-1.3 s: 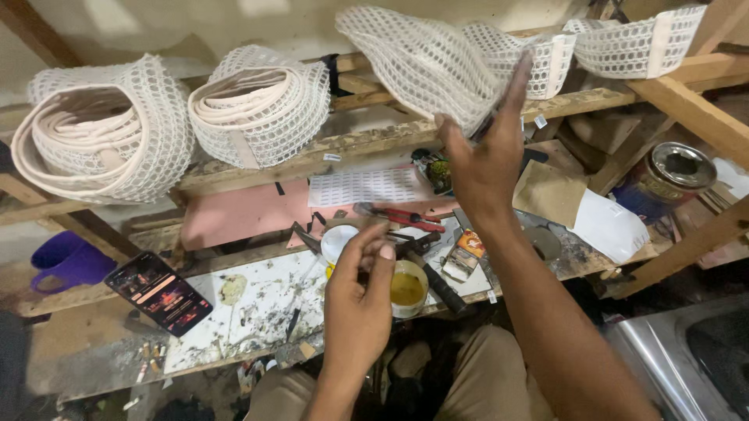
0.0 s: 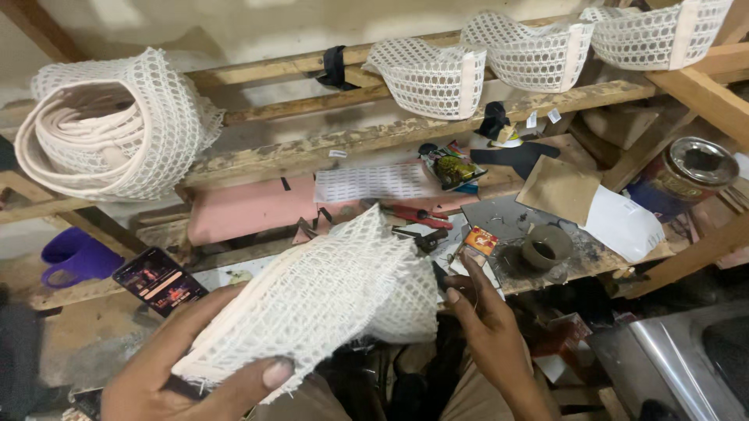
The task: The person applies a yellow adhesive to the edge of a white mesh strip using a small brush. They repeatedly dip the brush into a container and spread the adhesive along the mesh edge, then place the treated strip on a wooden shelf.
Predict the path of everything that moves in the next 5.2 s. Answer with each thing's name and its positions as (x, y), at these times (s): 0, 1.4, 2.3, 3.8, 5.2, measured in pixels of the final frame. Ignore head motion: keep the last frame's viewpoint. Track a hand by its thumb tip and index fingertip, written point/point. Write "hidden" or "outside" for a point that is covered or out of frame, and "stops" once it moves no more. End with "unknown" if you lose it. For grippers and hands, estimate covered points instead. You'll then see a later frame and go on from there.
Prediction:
nested stack of white mesh uppers: (316, 298) (284, 229) stops
white mesh shoe upper: hidden hidden (290, 364) (344, 336) (339, 340)
left hand: (286, 368)/(256, 289) (275, 276)/(262, 266) (349, 342)/(339, 310) (365, 303)/(350, 278) (353, 296)/(336, 272)
right hand: (453, 296)/(462, 256) (427, 300)/(442, 247) (384, 318)/(397, 277) (422, 320)/(388, 300) (395, 341)/(405, 284)

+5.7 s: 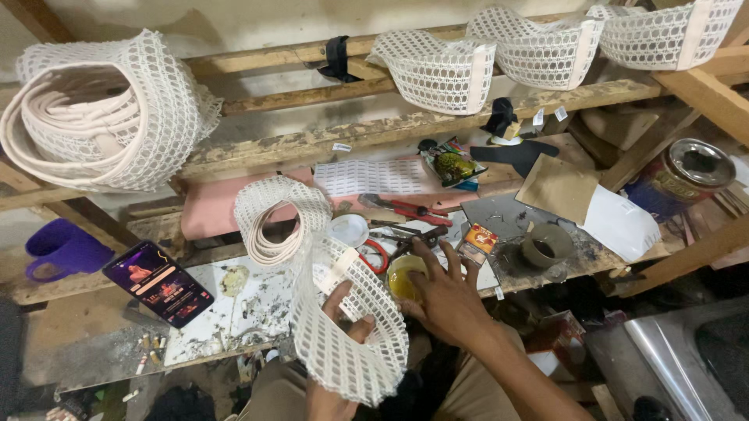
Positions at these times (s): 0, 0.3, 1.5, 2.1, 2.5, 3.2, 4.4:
white mesh shoe upper: (346, 322) (339, 340) (359, 338) (359, 339) (328, 353) (362, 341) (328, 342)
left hand: (368, 328)/(348, 289) (364, 312)/(343, 278) (364, 317)/(341, 285) (373, 321)/(360, 314) (354, 339)/(362, 329) (385, 335)/(391, 310) (346, 307)/(344, 290)
right hand: (400, 306)/(409, 275) (415, 282)/(421, 271) (427, 321)/(395, 285) (415, 318)/(425, 257) (400, 307)/(406, 280) (430, 308)/(397, 287) (415, 330)/(421, 278)

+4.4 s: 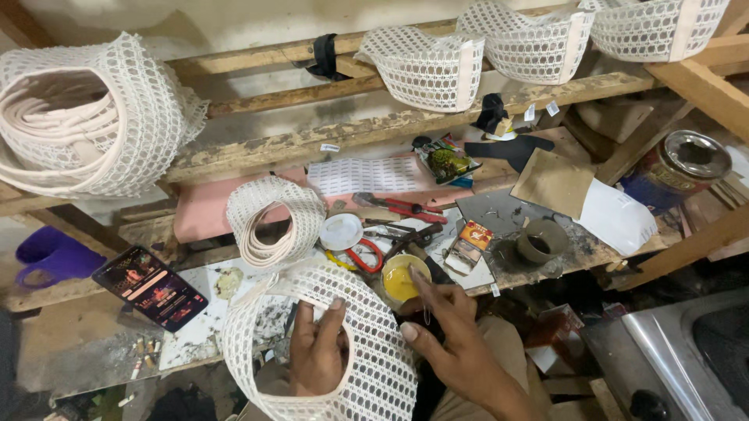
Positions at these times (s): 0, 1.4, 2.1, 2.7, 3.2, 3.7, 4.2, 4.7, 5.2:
white mesh shoe upper: (321, 344) (321, 342) (326, 325) (331, 337) (329, 348) (332, 326) (336, 322) (307, 326) (319, 329)
left hand: (338, 308)/(336, 291) (370, 326)/(387, 310) (358, 281)/(370, 271) (365, 309)/(375, 295) (343, 321)/(347, 310) (353, 279)/(355, 257) (374, 286)/(389, 275) (352, 282)/(363, 260) (351, 281)/(362, 269)
right hand: (408, 330)/(413, 277) (487, 321)/(429, 267) (493, 281)/(515, 242) (446, 298)/(454, 260) (416, 300)/(422, 261) (407, 282)/(404, 274) (434, 305)/(407, 279) (439, 308)/(411, 283) (410, 318)/(414, 253)

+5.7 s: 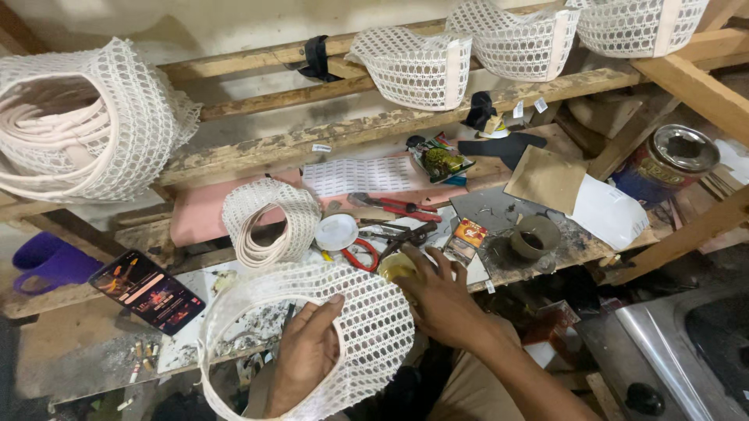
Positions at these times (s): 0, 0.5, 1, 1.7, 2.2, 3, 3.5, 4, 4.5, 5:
white mesh shoe upper: (307, 336) (297, 324) (291, 330) (302, 358) (310, 367) (281, 354) (289, 364) (285, 354) (295, 355) (289, 352)
left hand: (335, 297)/(345, 297) (339, 280)/(359, 274) (347, 296)/(368, 289) (355, 329)/(371, 317) (366, 339)/(385, 333) (332, 318)/(351, 309) (342, 321)/(347, 301) (343, 315)/(357, 303) (358, 327)/(374, 308) (349, 313)/(360, 294)
right hand: (413, 309)/(396, 279) (420, 290)/(410, 276) (415, 291)/(414, 284) (430, 307)/(396, 286) (429, 302)/(397, 296) (418, 305)/(411, 260) (413, 303)/(408, 275) (402, 279)/(408, 275) (427, 301)/(399, 278) (427, 304)/(398, 287)

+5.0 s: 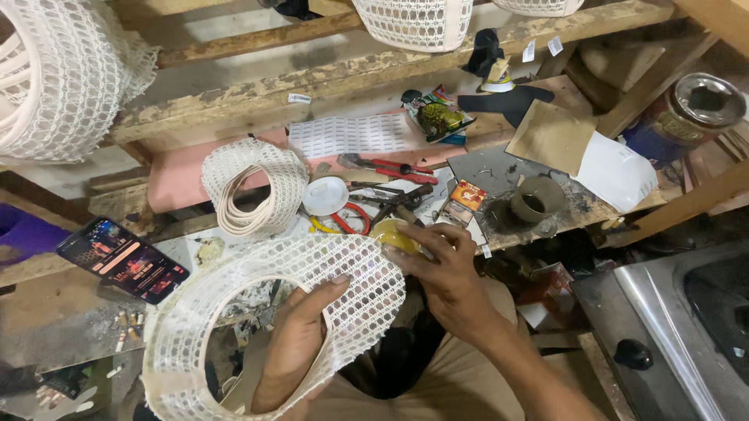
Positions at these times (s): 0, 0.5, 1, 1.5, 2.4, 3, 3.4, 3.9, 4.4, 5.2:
white mesh shoe upper: (273, 324) (258, 321) (255, 318) (260, 314) (262, 316) (264, 316) (340, 299) (290, 303) (293, 296) (307, 306)
left hand: (337, 282)/(349, 262) (319, 276)/(333, 255) (310, 265)/(315, 237) (316, 260)/(317, 237) (326, 266)/(334, 243) (319, 259)/(327, 236) (364, 280)/(373, 268) (337, 268)/(335, 240) (340, 259)/(348, 255) (365, 286)/(367, 292)
right hand: (420, 271)/(389, 255) (422, 266)/(387, 258) (406, 288)/(374, 262) (371, 265)/(386, 254) (407, 276)/(374, 254) (413, 277)/(377, 255) (392, 265)/(405, 206) (383, 261)/(396, 256) (409, 238)/(392, 239) (414, 254)/(389, 217)

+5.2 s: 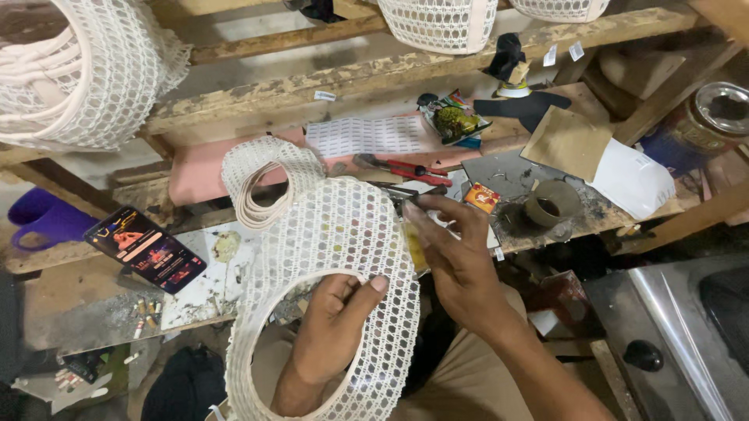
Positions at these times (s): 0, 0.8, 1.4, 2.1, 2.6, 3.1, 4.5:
white mesh shoe upper: (324, 298) (317, 290) (329, 290) (329, 279) (319, 284) (312, 287) (314, 279)
left hand: (381, 281)/(383, 288) (369, 260)/(364, 281) (361, 252)/(367, 243) (365, 255)/(369, 244) (362, 257)/(356, 224) (362, 256)/(348, 224) (358, 252)/(366, 237)
right hand: (431, 251)/(409, 213) (434, 269)/(401, 244) (404, 286)/(418, 215) (418, 258)/(435, 205) (413, 257)/(421, 210) (405, 269)/(426, 213) (421, 243)/(416, 236)

